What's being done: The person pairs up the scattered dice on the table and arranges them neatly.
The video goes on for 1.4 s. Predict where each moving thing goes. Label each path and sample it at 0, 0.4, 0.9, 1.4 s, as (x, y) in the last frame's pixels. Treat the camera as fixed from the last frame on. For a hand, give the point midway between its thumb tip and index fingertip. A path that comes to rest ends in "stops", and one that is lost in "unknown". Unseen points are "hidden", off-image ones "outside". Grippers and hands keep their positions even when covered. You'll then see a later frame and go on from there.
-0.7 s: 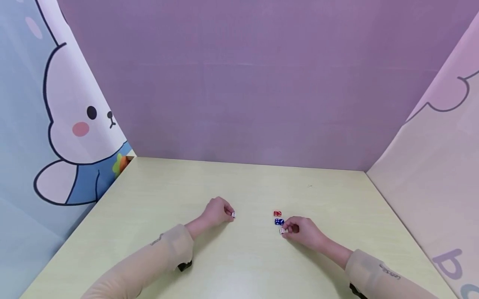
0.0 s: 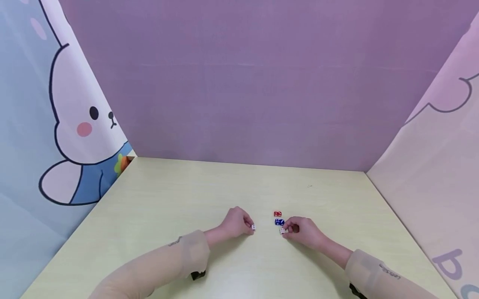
small white die: (253, 227) (265, 230) (274, 230) (278, 230)
left hand: (252, 231) (264, 235) (273, 234) (276, 234)

